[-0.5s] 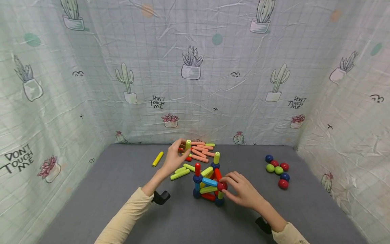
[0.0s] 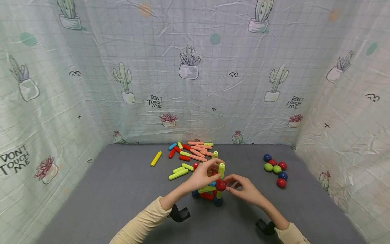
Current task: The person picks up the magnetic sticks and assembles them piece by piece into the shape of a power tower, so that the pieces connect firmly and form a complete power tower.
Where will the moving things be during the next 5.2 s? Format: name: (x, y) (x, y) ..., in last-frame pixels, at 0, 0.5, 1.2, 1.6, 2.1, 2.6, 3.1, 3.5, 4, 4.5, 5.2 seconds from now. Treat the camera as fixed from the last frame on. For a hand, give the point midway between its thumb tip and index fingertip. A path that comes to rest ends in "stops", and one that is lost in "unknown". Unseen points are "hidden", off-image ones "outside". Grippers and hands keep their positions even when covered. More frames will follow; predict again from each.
short lime green stick: (222, 170) (222, 176) stops
lime green ball: (268, 167) (268, 167) hidden hidden (266, 168) (236, 150) (216, 149) stops
dark blue ball: (267, 158) (267, 158) (267, 158) (267, 158) (267, 158) (267, 158) (267, 158) (266, 158) (266, 159) (263, 161) (226, 149)
left hand: (221, 169) (223, 174) (198, 171) stops
right hand: (223, 186) (223, 187) (253, 168) (264, 169) (267, 167) (234, 151) (215, 151) (245, 147) (265, 156) (262, 157) (223, 151)

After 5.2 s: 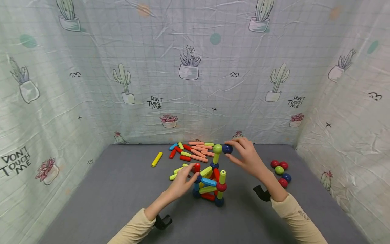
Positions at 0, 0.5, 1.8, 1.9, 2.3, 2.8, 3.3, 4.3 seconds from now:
dark blue ball: (227, 148) (200, 163) stops
red ball: (283, 183) (283, 183) hidden hidden (276, 181) (231, 166) (223, 168) (223, 168)
long lime green stick: (174, 177) (174, 177) (174, 177) (174, 177) (174, 177) (174, 177) (176, 172) (179, 165)
left hand: (199, 172) (199, 172) (200, 171) (200, 172) (199, 171) (199, 172) (192, 170) (175, 167)
right hand: (224, 151) (198, 164) (281, 187) (281, 186) (272, 180) (229, 170) (222, 171) (220, 172)

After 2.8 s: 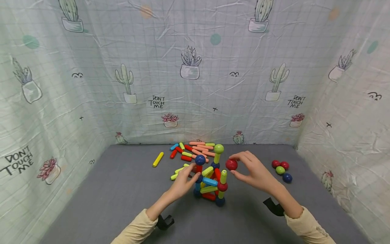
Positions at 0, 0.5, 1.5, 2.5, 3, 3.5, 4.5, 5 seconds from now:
short lime green stick: (224, 177) (224, 177) (224, 177) (225, 177) (225, 177) (223, 177) (224, 179) (210, 181)
lime green ball: (219, 148) (219, 148) (219, 148) (219, 148) (219, 148) (219, 148) (219, 148) (227, 156)
dark blue ball: (200, 160) (200, 160) (200, 160) (201, 160) (202, 160) (200, 160) (198, 161) (202, 152)
red ball: (232, 164) (224, 166) (224, 166) (229, 166) (229, 167) (227, 165) (227, 168) (214, 172)
long lime green stick: (175, 176) (177, 171) (181, 164) (218, 179) (214, 174) (213, 173) (210, 174) (205, 168)
left hand: (200, 170) (193, 169) (176, 166) (211, 174) (209, 167) (208, 167) (194, 177) (197, 166)
right hand: (230, 168) (223, 169) (221, 170) (225, 170) (225, 170) (224, 168) (221, 185) (212, 189)

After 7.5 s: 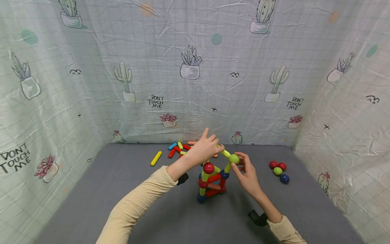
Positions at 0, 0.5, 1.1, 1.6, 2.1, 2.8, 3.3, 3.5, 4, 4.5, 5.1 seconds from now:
lime green ball: (234, 159) (233, 162) (234, 162) (232, 161) (232, 160) (227, 157) stops
long lime green stick: (224, 152) (224, 151) (223, 155) (220, 159) (218, 157) (214, 157) stops
left hand: (217, 151) (220, 151) (221, 156) (219, 162) (211, 149) (208, 148) (206, 148) (202, 149) (205, 169) (179, 150) (154, 159)
right hand: (232, 159) (231, 161) (232, 162) (227, 160) (224, 159) (220, 157) (221, 157) (224, 157) stops

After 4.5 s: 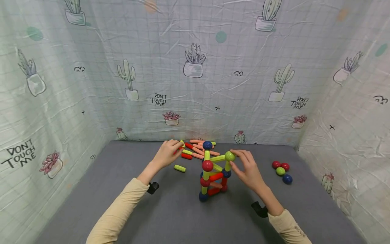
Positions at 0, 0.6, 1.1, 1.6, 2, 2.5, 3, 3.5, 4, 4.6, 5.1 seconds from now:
dark blue ball: (207, 145) (207, 145) (207, 145) (207, 145) (207, 145) (207, 145) (207, 145) (207, 145) (207, 145) (206, 145) (215, 142)
long yellow stick: (159, 156) (160, 156) (161, 155) (199, 142) (226, 160) (222, 160) (220, 167) (219, 170) (219, 169) stops
left hand: (182, 149) (156, 158) (158, 157) (199, 148) (227, 162) (226, 162) (220, 167) (219, 171) (219, 168) (204, 181) (205, 176)
right hand: (230, 158) (229, 158) (229, 158) (229, 158) (230, 159) (229, 158) (229, 158) (231, 155) (231, 155) (229, 166) (228, 173)

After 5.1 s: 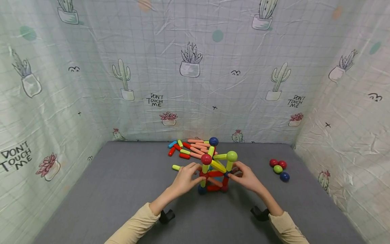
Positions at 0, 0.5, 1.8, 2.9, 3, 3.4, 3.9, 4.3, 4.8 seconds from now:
short red stick: (185, 156) (185, 156) (218, 148) (221, 158) stops
short red stick: (172, 151) (172, 151) (172, 151) (172, 151) (172, 151) (171, 153) (170, 154) (172, 158) (195, 145)
left hand: (204, 176) (189, 160) (218, 149) (211, 150) (197, 143) (174, 153) (169, 160) (170, 158) (193, 145)
right hand: (227, 172) (232, 164) (234, 155) (232, 158) (230, 161) (229, 167) (229, 166) (229, 166) (229, 154)

